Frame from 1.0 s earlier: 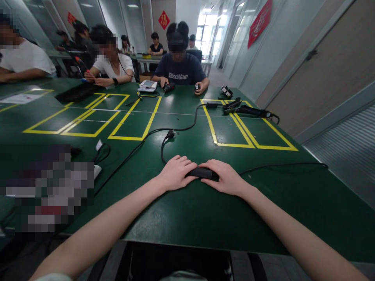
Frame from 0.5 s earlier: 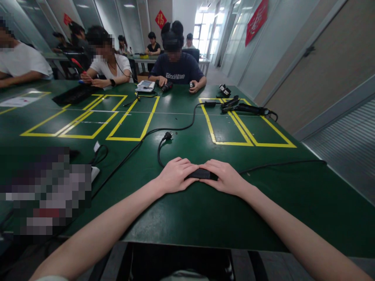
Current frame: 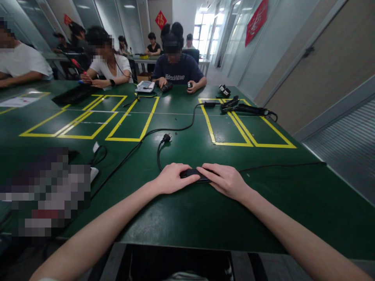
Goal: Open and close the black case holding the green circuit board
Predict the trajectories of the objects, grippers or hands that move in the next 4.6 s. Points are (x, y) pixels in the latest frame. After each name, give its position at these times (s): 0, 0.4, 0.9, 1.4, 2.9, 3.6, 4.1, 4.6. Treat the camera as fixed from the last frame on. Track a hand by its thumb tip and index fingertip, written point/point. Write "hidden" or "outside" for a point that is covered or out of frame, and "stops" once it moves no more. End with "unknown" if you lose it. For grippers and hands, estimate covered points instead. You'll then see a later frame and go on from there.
black plastic case lid: (195, 173) (198, 174) (196, 173) (247, 134) (291, 142) (280, 143) (292, 145) (265, 155)
black plastic case base: (200, 180) (198, 180) (199, 180) (243, 138) (279, 142) (272, 151) (274, 149) (256, 164)
green circuit board with black power cord: (196, 176) (198, 177) (197, 176) (245, 135) (288, 143) (276, 147) (286, 144) (263, 156)
left hand: (198, 176)/(194, 175) (200, 183)/(195, 172) (199, 181)/(190, 175) (187, 168)/(192, 161) (188, 170)/(190, 170) (187, 171)/(189, 172) stops
right hand: (208, 177)/(196, 170) (200, 183)/(196, 173) (200, 187)/(190, 170) (245, 137)/(243, 132) (278, 142)/(284, 146) (281, 147)/(284, 147) (280, 143)/(289, 139) unknown

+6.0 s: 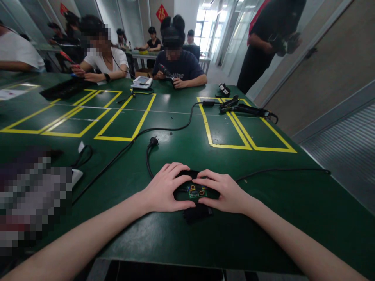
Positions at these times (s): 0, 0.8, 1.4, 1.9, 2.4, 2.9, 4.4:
black plastic case lid: (190, 175) (192, 172) (192, 167) stops
black plastic case base: (197, 213) (194, 200) (194, 198) (194, 198) (194, 198) (194, 198) (192, 184)
green circuit board with black power cord: (197, 192) (194, 186) (192, 183) (193, 183) (192, 182) (193, 174) (192, 180)
left hand: (194, 205)/(193, 182) (185, 184)/(181, 185) (184, 181)/(187, 177) (183, 181)/(186, 178) (173, 182)/(171, 183) (176, 172)/(170, 179) (175, 181)/(170, 182)
right hand: (199, 198)/(192, 184) (198, 191)/(191, 181) (203, 182)/(194, 180) (201, 187)/(196, 182) (214, 185)/(216, 180) (213, 176)/(221, 183) (212, 183)/(211, 183)

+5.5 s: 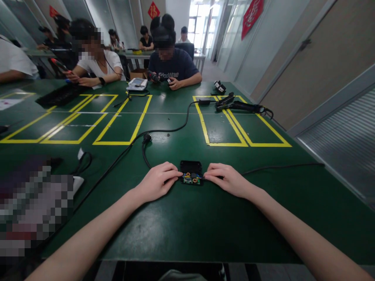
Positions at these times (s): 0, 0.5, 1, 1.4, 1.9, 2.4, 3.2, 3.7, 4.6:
black plastic case lid: (190, 166) (190, 166) (190, 166) (189, 167) (193, 167) (192, 167) (193, 172) (191, 176) (193, 181)
left hand: (177, 177)/(183, 177) (178, 179)/(182, 179) (176, 181)/(185, 172) (183, 185)/(189, 174) (183, 186)/(190, 175) (182, 186)/(188, 174) (181, 185)/(178, 180) (182, 187)/(181, 179) (187, 189)/(190, 179)
right hand: (204, 176)/(204, 183) (202, 171)/(208, 181) (205, 165)/(207, 173) (197, 170)/(191, 165) (198, 172)/(195, 163) (198, 173)/(194, 165) (201, 177)/(199, 175) (202, 185)/(198, 178) (192, 190)/(191, 181)

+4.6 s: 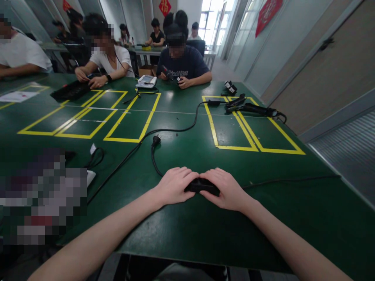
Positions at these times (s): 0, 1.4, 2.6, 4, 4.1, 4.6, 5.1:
black plastic case lid: (201, 183) (199, 181) (236, 152) (289, 152) stops
black plastic case base: (201, 190) (203, 189) (233, 156) (285, 157) (288, 157) (280, 160) (277, 158)
green circuit board with black power cord: (201, 187) (201, 185) (235, 154) (287, 155) (290, 155) (285, 158) (285, 157)
left hand: (193, 190)/(196, 180) (200, 186)/(195, 183) (191, 177)/(198, 162) (191, 182)/(195, 180) stops
right hand: (199, 192)/(198, 183) (207, 187)/(197, 177) (240, 155)/(231, 159) unknown

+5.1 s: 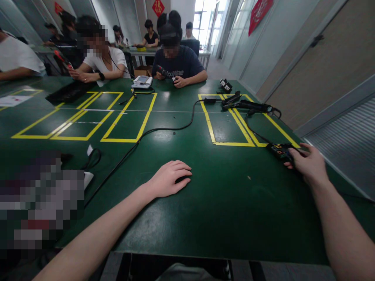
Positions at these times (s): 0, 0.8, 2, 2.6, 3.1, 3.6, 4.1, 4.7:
black plastic case lid: (286, 148) (282, 147) (194, 173) (191, 167) (192, 169) (189, 169) (189, 167) (186, 162)
black plastic case base: (274, 153) (269, 151) (187, 211) (183, 207) (184, 207) (192, 195) stops
green circuit board with black power cord: (281, 151) (281, 150) (195, 191) hidden hidden (189, 182) (190, 181) (189, 173)
left hand: (190, 180)/(193, 178) (190, 180)/(192, 179) (194, 212)/(199, 177) (191, 209)/(194, 173) (191, 201)/(193, 183) (182, 182)/(195, 168) (176, 177)/(178, 175) (180, 192)/(181, 164)

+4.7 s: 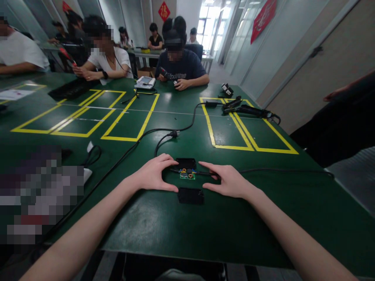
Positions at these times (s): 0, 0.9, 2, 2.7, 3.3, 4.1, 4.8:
black plastic case base: (190, 196) (192, 194) (187, 191) (185, 191) (185, 191) (188, 178) (189, 177)
green circuit board with black power cord: (187, 174) (187, 174) (187, 174) (189, 169) (186, 185) (188, 175) (188, 174)
left hand: (178, 193)/(180, 165) (180, 191)/(185, 159) (177, 186)/(184, 163) (172, 167)/(171, 168) (171, 182)/(168, 180) (175, 174)/(175, 173) (177, 173)/(175, 176)
right hand: (203, 184)/(198, 164) (200, 190)/(197, 160) (198, 187)/(197, 161) (207, 169)/(212, 177) (204, 181)/(215, 189) (203, 173)/(196, 174) (200, 176)/(199, 179)

